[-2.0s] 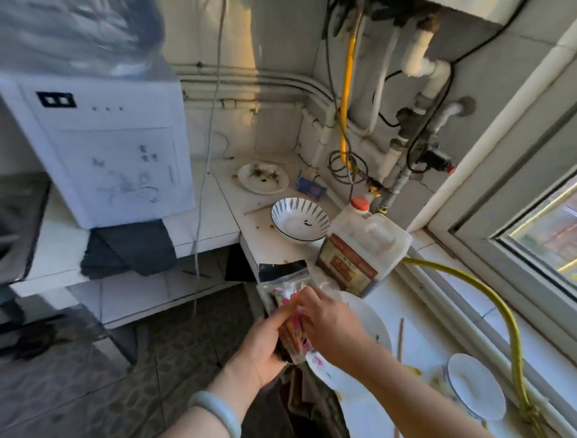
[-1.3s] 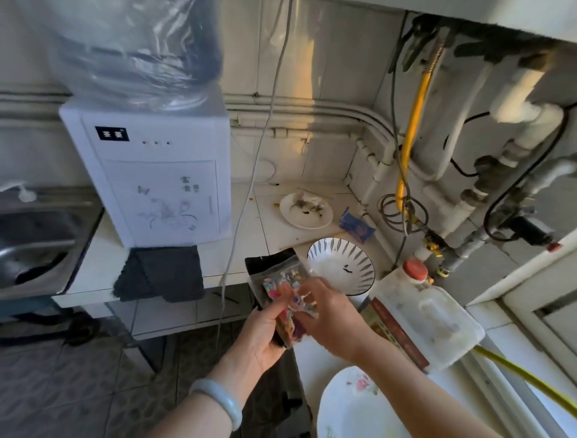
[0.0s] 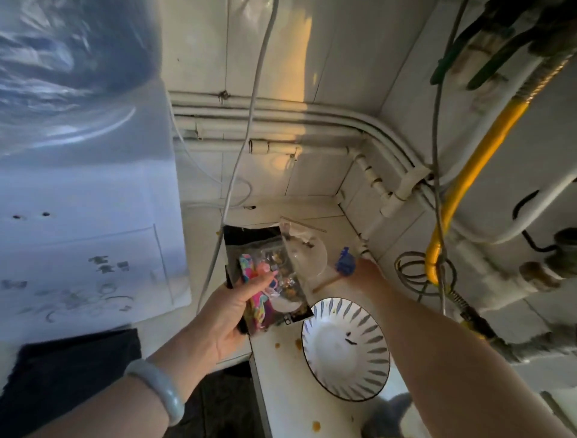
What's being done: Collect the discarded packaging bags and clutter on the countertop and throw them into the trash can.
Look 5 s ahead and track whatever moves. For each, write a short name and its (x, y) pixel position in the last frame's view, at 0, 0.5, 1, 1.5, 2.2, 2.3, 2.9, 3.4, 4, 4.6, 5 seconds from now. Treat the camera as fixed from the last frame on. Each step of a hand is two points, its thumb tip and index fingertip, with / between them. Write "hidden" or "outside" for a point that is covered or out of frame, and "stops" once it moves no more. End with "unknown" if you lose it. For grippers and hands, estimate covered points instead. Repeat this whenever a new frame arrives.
bunch of black and clear packaging bags: (269, 278) (265, 263) (259, 268) (257, 274) (250, 281) (251, 283) (252, 311) (213, 376) outside outside outside
blue snack packet: (345, 263) (339, 262) (343, 272) (310, 226) (295, 228) (299, 216) (275, 257) (221, 326) (197, 397) outside outside
crumpled stained tissue: (300, 238) (300, 238) (300, 238) (300, 238) hidden hidden hidden hidden (244, 394) outside outside
left hand: (275, 277)/(275, 270) (272, 262)/(272, 260) (264, 269)/(263, 269) (261, 274)/(260, 276) (254, 283)/(253, 284) (257, 282)/(254, 282) (263, 310)/(263, 306) (228, 368)/(233, 350) outside/(212, 409) outside outside
right hand: (339, 276)/(345, 273) (348, 268)/(350, 268) (344, 279)/(347, 280) (313, 226)/(316, 222) (308, 229)/(304, 229) (310, 221)/(307, 219) (280, 270)/(287, 253) (242, 332)/(238, 328) (221, 395)/(226, 362) outside outside

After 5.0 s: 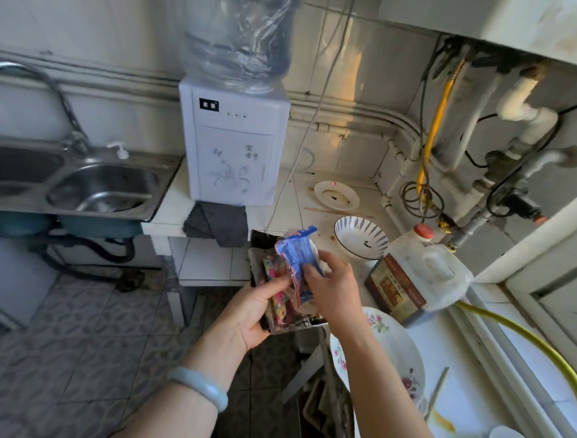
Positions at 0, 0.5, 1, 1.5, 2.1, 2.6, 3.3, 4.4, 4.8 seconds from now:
bunch of black and clear packaging bags: (278, 291) (238, 323) outside outside outside outside outside outside outside
blue snack packet: (298, 260) (262, 286) (105, 377) outside outside outside outside outside outside
crumpled stained tissue: (319, 260) (233, 317) (83, 416) hidden hidden hidden hidden hidden hidden
left hand: (294, 281)/(295, 280) (245, 331)/(252, 323) outside outside outside outside outside outside outside
right hand: (303, 265)/(305, 253) (258, 302)/(259, 288) outside/(38, 433) outside outside outside outside outside outside

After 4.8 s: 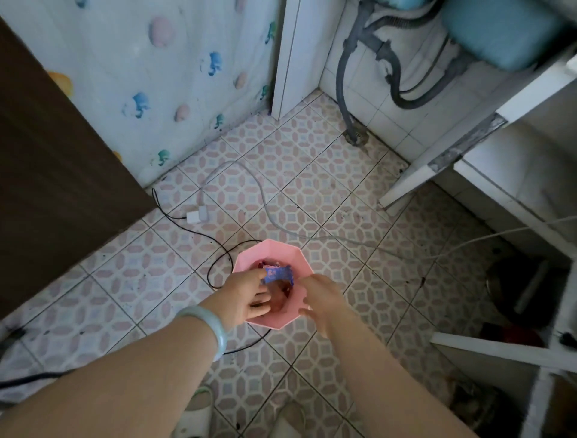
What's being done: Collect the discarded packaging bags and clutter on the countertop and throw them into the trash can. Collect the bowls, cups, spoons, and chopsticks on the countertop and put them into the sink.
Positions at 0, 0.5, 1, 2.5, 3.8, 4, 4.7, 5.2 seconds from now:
left hand: (269, 273)/(270, 281) (334, 330)/(334, 309) unknown
right hand: (300, 285)/(298, 280) (439, 361)/(439, 358) unknown

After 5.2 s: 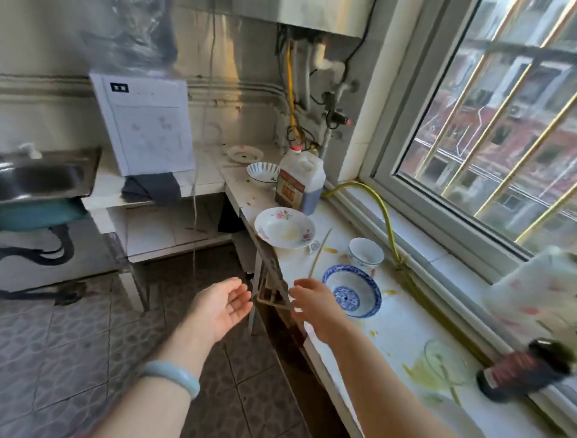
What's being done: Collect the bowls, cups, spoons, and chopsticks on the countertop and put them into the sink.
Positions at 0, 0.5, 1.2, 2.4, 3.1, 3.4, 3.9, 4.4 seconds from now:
white ceramic spoon with blue pattern: (312, 247) (312, 247) (315, 245) (442, 344) outside outside outside hidden
left hand: (240, 283)/(242, 281) (308, 267)/(310, 270) (317, 253)/(320, 256) (454, 332)/(467, 341) (520, 435)/outside (511, 434)/outside outside outside
right hand: (291, 292)/(290, 287) (371, 295)/(366, 290) (348, 252)/(345, 250) (457, 334)/(447, 335) outside outside outside outside

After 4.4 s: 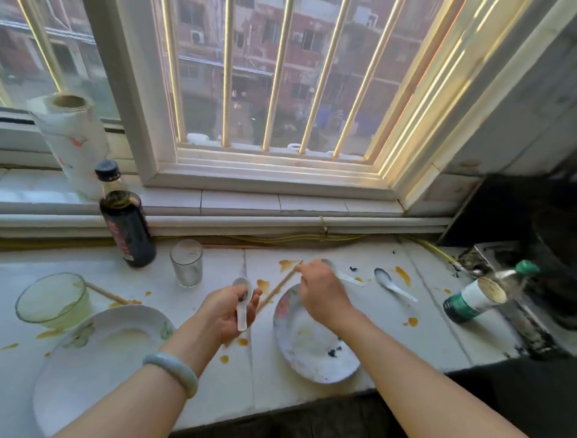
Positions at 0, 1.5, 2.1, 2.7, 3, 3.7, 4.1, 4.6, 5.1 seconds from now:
plain white ceramic spoon: (340, 273) (300, 284) (291, 285) (231, 297) (171, 324) (40, 347) (40, 334) outside outside
white spoon with dark rim: (391, 284) (381, 275) (357, 269) (248, 288) (176, 319) hidden hidden hidden hidden
clear drinking glass: (188, 263) (188, 263) (188, 263) (188, 263) (188, 263) (188, 263) (184, 266) (136, 258) (29, 276)
left hand: (248, 291)/(259, 297) (318, 278)/(326, 278) (312, 276)/(313, 279) (235, 291)/(258, 285) (166, 325)/(185, 316) (22, 337)/(48, 330) (31, 319)/(34, 323) outside outside
right hand: (309, 278)/(295, 267) (396, 274)/(389, 272) (377, 272)/(372, 263) (260, 291)/(256, 295) (180, 330)/(181, 345) (65, 316)/(70, 304) (168, 261)/(187, 226) (113, 265)/(118, 227) outside

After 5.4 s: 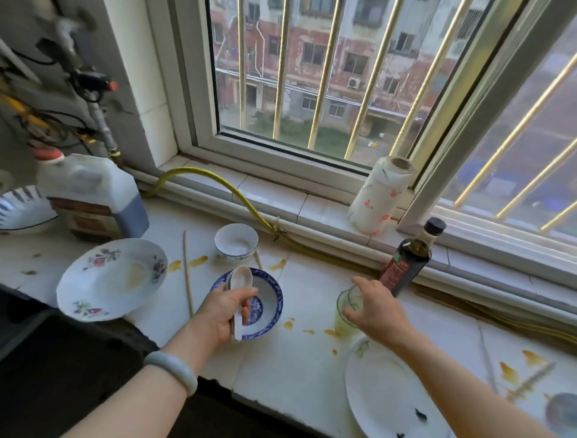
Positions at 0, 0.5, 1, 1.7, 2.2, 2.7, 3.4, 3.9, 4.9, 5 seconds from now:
plain white ceramic spoon: (240, 294) (226, 275) (207, 255) (212, 241) (198, 239) (225, 282) (211, 284) (217, 283) (227, 294) (227, 293)
white spoon with dark rim: hidden hidden (195, 249) (203, 237) (189, 233) (217, 276) (202, 279) hidden hidden hidden
clear drinking glass: (355, 301) (353, 304) (349, 302) (332, 287) (315, 255) (300, 237) (249, 275) (246, 292) stops
green glass cup: (348, 316) (347, 314) (344, 310) (327, 297) (312, 267) (295, 246) (245, 280) (243, 295) stops
small white bowl: (236, 242) (236, 242) (236, 242) (236, 241) (228, 248) (247, 300) (240, 304) (234, 306) stops
left hand: (258, 293)/(249, 285) (241, 279)/(233, 271) (222, 257)/(214, 257) (220, 244)/(214, 246) (200, 249)/(195, 242) (223, 292)/(216, 286) (217, 292)/(207, 288) (217, 289)/(216, 285) (222, 282)/(220, 270) (223, 282)/(219, 270)
right hand: (341, 306)/(352, 275) (337, 312)/(352, 279) (334, 317)/(348, 294) (312, 294)/(332, 276) (297, 264)/(317, 244) (282, 246)/(301, 221) (228, 291)/(242, 256) (228, 307)/(240, 274) (228, 310)/(242, 262) (227, 310)/(242, 259)

